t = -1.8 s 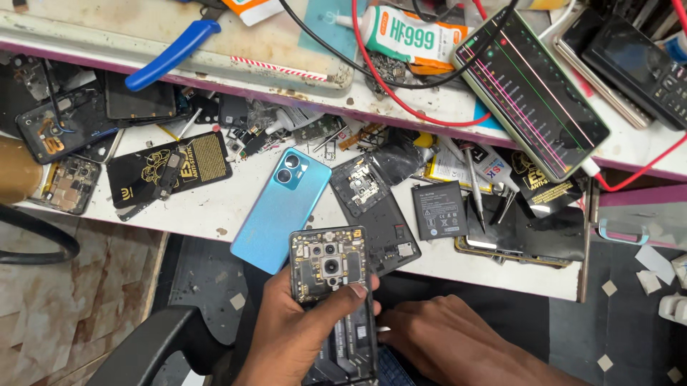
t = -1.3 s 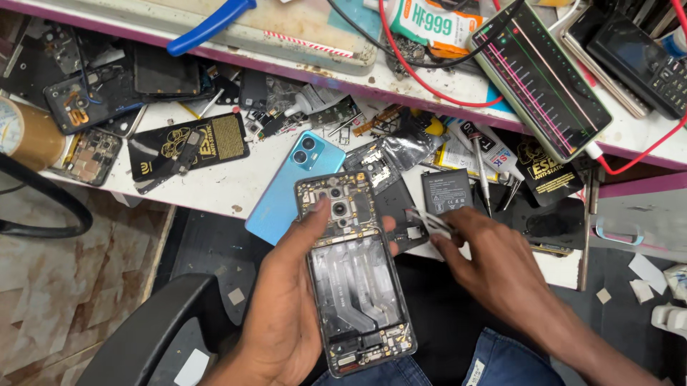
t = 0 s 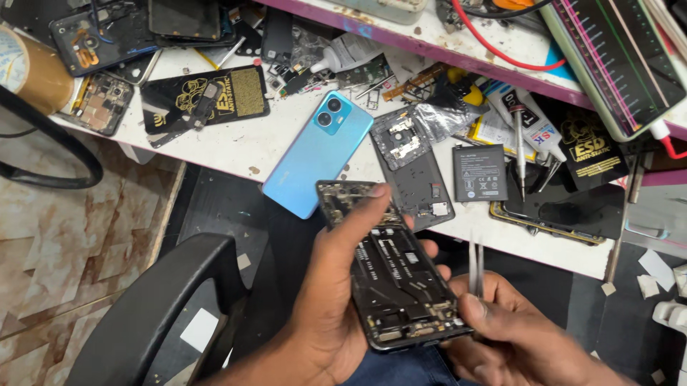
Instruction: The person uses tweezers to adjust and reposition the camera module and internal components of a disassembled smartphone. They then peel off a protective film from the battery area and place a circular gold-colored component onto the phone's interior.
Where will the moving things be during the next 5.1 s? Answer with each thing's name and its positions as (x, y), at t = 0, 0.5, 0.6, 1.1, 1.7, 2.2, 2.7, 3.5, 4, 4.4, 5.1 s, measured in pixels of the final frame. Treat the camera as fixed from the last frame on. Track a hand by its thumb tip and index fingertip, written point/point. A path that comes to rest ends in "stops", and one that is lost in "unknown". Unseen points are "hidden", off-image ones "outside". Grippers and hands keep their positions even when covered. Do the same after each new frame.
disassembled black smartphone: (386, 263) (358, 247) (357, 250) (354, 244) (359, 241) (356, 238) (345, 230) (346, 234) (347, 240) (352, 239) (344, 236)
metal tweezers: (477, 270) (470, 188) (450, 181) (431, 178) (435, 178) (495, 195) (512, 246) (550, 357) (528, 335) (511, 318) (507, 259)
small SIM card tray: hidden hidden hidden hidden hidden (459, 195) (471, 306) (466, 301) (434, 307) (436, 313) hidden
left hand: (373, 192)/(400, 219) (332, 172)/(373, 206) (330, 170)/(372, 205) (321, 165)/(365, 199) (328, 167)/(370, 189) (324, 164)/(363, 185) (297, 153)/(350, 186) (294, 160)/(350, 185) (299, 161)/(355, 181) (305, 163)/(367, 185) (308, 173)/(367, 181)
right hand: (477, 297)/(452, 310) (459, 200)/(457, 182) (442, 196)/(448, 186) (435, 197)/(448, 191) (436, 202)/(449, 190) (468, 207)/(475, 194) (470, 327)/(470, 311) (460, 315)/(482, 288) (440, 337)/(447, 301) (429, 332)/(451, 281) (434, 326)/(457, 280)

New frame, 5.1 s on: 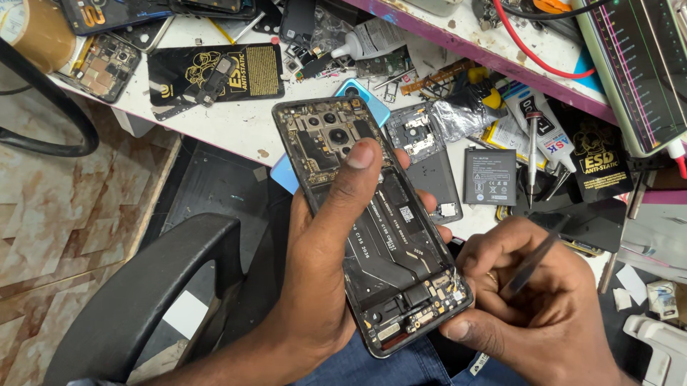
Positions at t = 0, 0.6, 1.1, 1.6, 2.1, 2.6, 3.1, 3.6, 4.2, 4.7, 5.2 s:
disassembled black smartphone: (371, 223) (300, 250) (318, 239) (336, 228) (354, 217) (464, 186) (464, 173) (486, 167) (510, 161) (486, 154) (587, 240)
metal tweezers: (534, 259) (442, 276) (461, 247) (477, 225) (490, 206) (484, 237) (475, 235) (545, 240) (579, 235) (553, 255) outside
black plastic speaker cover: (445, 212) (445, 212) (445, 212) (445, 212) (445, 212) (445, 212) (445, 212) (509, 214) (551, 227) hidden hidden
left hand: (355, 151)/(402, 168) (276, 187)/(318, 184) (155, 219)/(200, 204) (169, 194)/(221, 181) (313, 142)/(371, 149) (465, 87)/(483, 141) (491, 70)/(486, 127) (500, 65)/(510, 123) (483, 47)/(532, 102) (438, 32)/(540, 97) (485, 58)/(617, 203)
right hand: (452, 322)/(479, 277) (383, 348)/(394, 287) unknown

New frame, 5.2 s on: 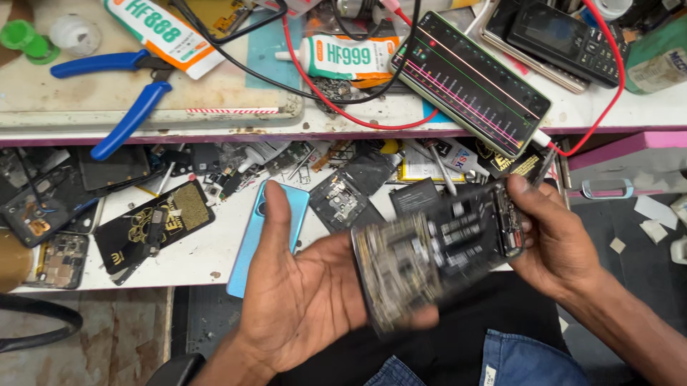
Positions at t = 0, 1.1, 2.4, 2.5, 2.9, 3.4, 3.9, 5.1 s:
disassembled black smartphone: (442, 255) (405, 328) (391, 315) (392, 319) (399, 330) (395, 326) (402, 335) (410, 339)
metal tweezers: (542, 174) (490, 203) (472, 215) (471, 217) (492, 224) (516, 236) (505, 249) (499, 298)
black plastic speaker cover: hidden (472, 225) (463, 253) (460, 257) (454, 242) (462, 255) (435, 259) (418, 271)
left hand: (266, 192)/(420, 236) (413, 282)/(418, 293) (404, 270)/(408, 281) (406, 273)/(409, 281) (417, 286)/(418, 293) (416, 268)/(416, 289) (430, 287)/(432, 287) (403, 269)/(419, 300)
right hand: (516, 181)/(507, 201) (489, 209)/(462, 222) (469, 253)/(476, 249) (469, 256)/(473, 252) (475, 238)/(460, 241) (479, 253)/(469, 242) (456, 268)/(454, 243) (439, 292)/(445, 256)

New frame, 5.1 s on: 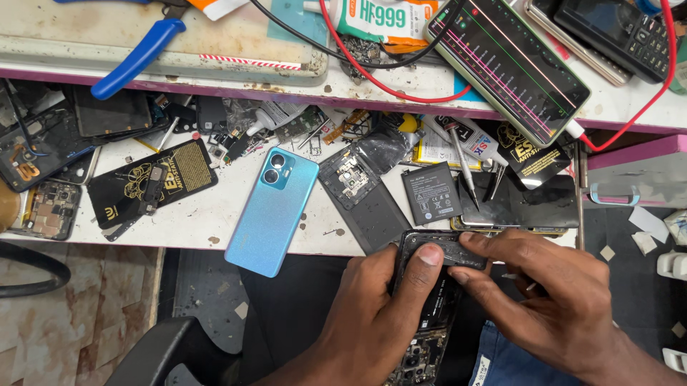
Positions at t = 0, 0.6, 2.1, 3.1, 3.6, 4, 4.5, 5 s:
disassembled black smartphone: (427, 320) (424, 318) (430, 324) (423, 326) (427, 323) (433, 308) (442, 311) (436, 309)
metal tweezers: (528, 287) (511, 305) (520, 256) (493, 242) (490, 238) (504, 243) (521, 263) (513, 253)
black plastic speaker cover: (445, 251) (434, 247) (438, 258) (431, 242) (436, 247) (444, 252) (456, 266) (449, 260)
left hand: (433, 247)/(439, 281) (420, 243)/(430, 286) (421, 255)/(428, 306) (424, 246)/(416, 289) (431, 263)/(419, 271) (427, 265)/(412, 291) (440, 277)/(403, 312) (423, 264)/(430, 244)
right hand: (461, 275)/(474, 238) (453, 273)/(462, 235) (462, 270)/(456, 245) (475, 229)/(451, 250) (463, 243)/(452, 255) (476, 251)/(454, 249) (481, 277)/(465, 262) (474, 269)/(465, 264)

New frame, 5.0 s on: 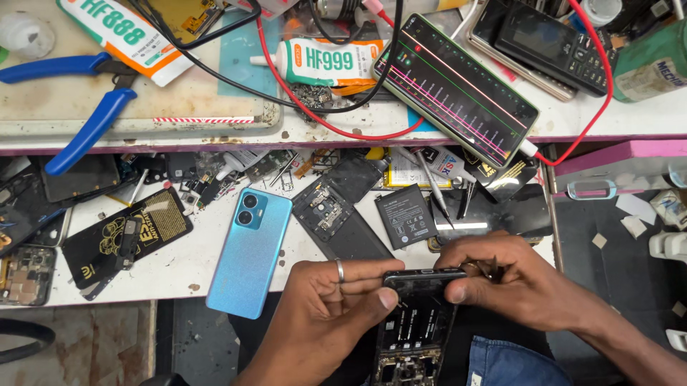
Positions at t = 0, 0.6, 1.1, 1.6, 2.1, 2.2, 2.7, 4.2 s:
disassembled black smartphone: (414, 338) (418, 333) (399, 339) (399, 341) (358, 294) (358, 276) (332, 259) (307, 258)
metal tweezers: (486, 270) (481, 249) (477, 256) (480, 259) (491, 266) (490, 266) hidden (460, 198)
black plastic speaker cover: (423, 285) (420, 262) (408, 266) (410, 269) (443, 243) (449, 252) (415, 301) (358, 316)
left hand: (393, 296)/(402, 272) (390, 287)/(397, 245) (390, 271)/(395, 265) (375, 254)/(393, 269) (341, 254)/(370, 224) (369, 284)/(375, 224) (390, 277)/(368, 210) (328, 233)/(348, 214)
right hand: (450, 291)/(443, 284) (445, 263)/(440, 273) (444, 263)/(436, 284) (441, 272)/(437, 285) (471, 270)/(435, 256) (468, 283)/(435, 260) (412, 343)/(388, 298) (458, 209)/(475, 186)

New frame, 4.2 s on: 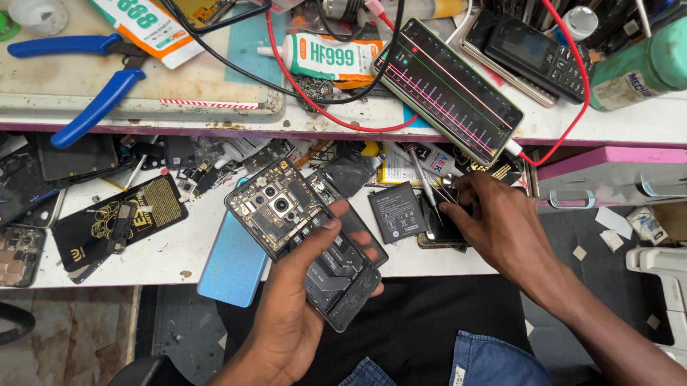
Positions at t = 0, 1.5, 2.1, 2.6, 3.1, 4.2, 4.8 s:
disassembled black smartphone: (307, 242) (331, 252) (361, 257) (374, 259) (371, 257) (378, 253) (384, 249)
black plastic speaker cover: (354, 299) (347, 327) (370, 335) (382, 339) (377, 335) (376, 327) (379, 323)
black phone battery: (397, 212) (400, 211) (371, 276) (366, 287) (360, 287) (367, 287) (369, 285)
left hand: (330, 216)/(347, 205) (274, 201)/(363, 219) (343, 230)/(384, 232) (377, 278)/(390, 241) (366, 277)/(392, 232) (351, 251)/(379, 239) (360, 262)/(380, 237)
right hand: (449, 209)/(464, 189) (407, 246)/(406, 167) (400, 319)/(396, 253) (397, 330)/(384, 264) (408, 260)/(409, 202) (402, 276)/(394, 242) (410, 276)/(400, 234)

